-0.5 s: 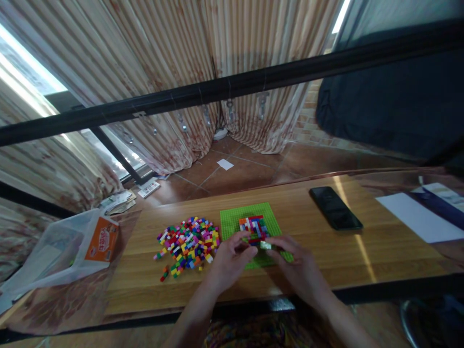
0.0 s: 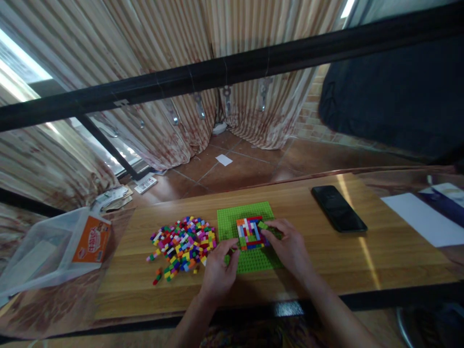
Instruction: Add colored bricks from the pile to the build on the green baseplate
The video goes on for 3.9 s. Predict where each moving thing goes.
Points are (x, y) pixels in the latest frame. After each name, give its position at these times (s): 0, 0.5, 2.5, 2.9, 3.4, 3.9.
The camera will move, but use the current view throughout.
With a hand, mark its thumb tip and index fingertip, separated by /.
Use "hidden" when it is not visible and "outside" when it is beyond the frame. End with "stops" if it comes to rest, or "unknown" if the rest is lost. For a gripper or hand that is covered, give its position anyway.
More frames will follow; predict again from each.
small pale green brick: (262, 225) (259, 225) (258, 237) (258, 237) (258, 237) hidden
small light purple brick: hidden hidden hidden hidden (210, 255) (233, 236)
left hand: (236, 251)/(240, 242) (236, 256)/(243, 252) (222, 277)/(229, 269) (194, 282)/(199, 274) (196, 279)/(201, 270) (197, 278)/(200, 268)

